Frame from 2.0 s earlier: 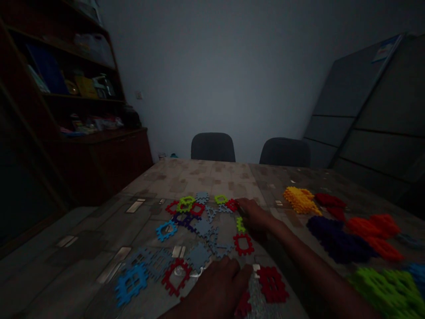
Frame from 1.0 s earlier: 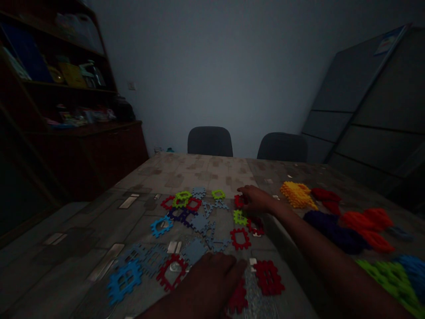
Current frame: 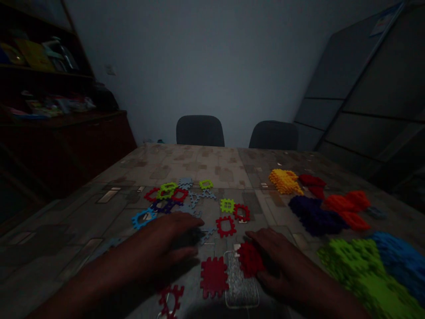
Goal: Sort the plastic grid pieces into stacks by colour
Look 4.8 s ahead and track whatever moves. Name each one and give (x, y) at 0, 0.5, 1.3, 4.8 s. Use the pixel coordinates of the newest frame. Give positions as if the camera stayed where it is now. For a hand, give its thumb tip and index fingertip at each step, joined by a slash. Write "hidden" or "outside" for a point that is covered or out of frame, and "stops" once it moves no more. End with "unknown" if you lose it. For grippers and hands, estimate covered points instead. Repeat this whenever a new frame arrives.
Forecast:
stack of red square grid pieces: (250, 261) (249, 264) (251, 263) (303, 178)
left hand: (190, 248)/(201, 226) (204, 297)/(226, 246) (202, 293)/(228, 250) unknown
right hand: (264, 274)/(245, 237) (259, 279)/(240, 241) (264, 284)/(242, 240) (305, 187)/(288, 168)

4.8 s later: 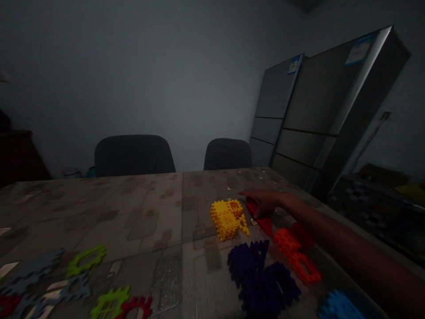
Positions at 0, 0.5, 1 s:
stack of red square grid pieces: (253, 206) (257, 211) (266, 207)
right hand: (255, 218)/(238, 193) (243, 206)/(239, 198) (225, 218)/(220, 208)

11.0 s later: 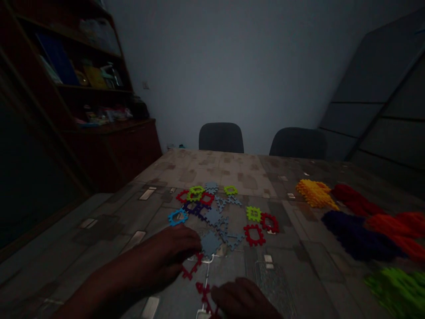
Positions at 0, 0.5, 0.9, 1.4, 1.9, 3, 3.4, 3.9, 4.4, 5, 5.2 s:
red piece with round hole: (191, 263) (201, 271) (209, 279) (204, 279) (242, 256) (280, 264) (278, 257) (277, 260) (278, 260) hidden hidden
red piece with round hole: (254, 235) (254, 234) (261, 247) (282, 261) (281, 260) (286, 268) (286, 268) (286, 268) (286, 268) hidden hidden
red piece with round hole: (269, 222) (269, 222) (269, 222) (269, 222) (269, 222) (269, 222) (269, 222) (282, 232) (290, 239) (277, 259) (280, 261)
left hand: (178, 266)/(204, 255) (187, 275)/(207, 267) (193, 300)/(222, 272) (200, 284)/(222, 263) (236, 271)/(249, 230) (274, 279)/(288, 244) (277, 276)/(279, 233) (275, 279)/(279, 238) (251, 230)/(255, 212) (218, 186)/(217, 179) (198, 183)/(200, 174)

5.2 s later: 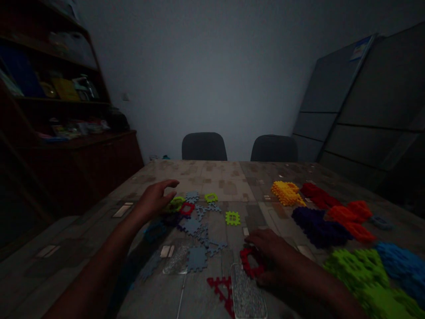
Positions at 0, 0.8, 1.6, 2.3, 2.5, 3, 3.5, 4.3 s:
red piece with round hole: (187, 209) (187, 210) (185, 211) (231, 232) (233, 240) (246, 237) (252, 258) (250, 259)
left hand: (175, 193)/(179, 185) (183, 209)/(190, 210) (179, 217)/(189, 202) (223, 241)/(237, 222) (227, 237)/(236, 230) (234, 235)/(239, 224) (227, 223)/(234, 216) (184, 204)/(188, 196)
right hand: (264, 278)/(245, 244) (266, 279)/(245, 255) (269, 282)/(245, 238) (261, 241)/(252, 226) (259, 232)/(250, 224) (250, 233)/(246, 231) (250, 245)/(246, 249) (264, 276)/(244, 257)

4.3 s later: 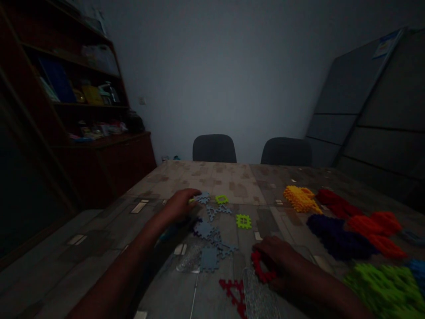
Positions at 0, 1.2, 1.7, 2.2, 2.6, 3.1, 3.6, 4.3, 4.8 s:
red piece with round hole: hidden (173, 209) (165, 195) (250, 237) (264, 249) (269, 250) (267, 266) stops
left hand: (197, 204)/(200, 196) (175, 207)/(170, 208) (172, 189)/(167, 191) (247, 230)/(243, 219) (254, 243)/(254, 238) (257, 248)/(250, 244) (245, 246)/(249, 242) (239, 256)/(243, 266) (244, 266)/(252, 272)
right hand: (278, 283)/(257, 262) (283, 291)/(254, 247) (280, 287)/(258, 240) (263, 238)/(258, 232) (261, 240)/(260, 238) (266, 246)/(264, 241) (271, 253)/(264, 248) (276, 290)/(250, 239) (281, 294)/(251, 240)

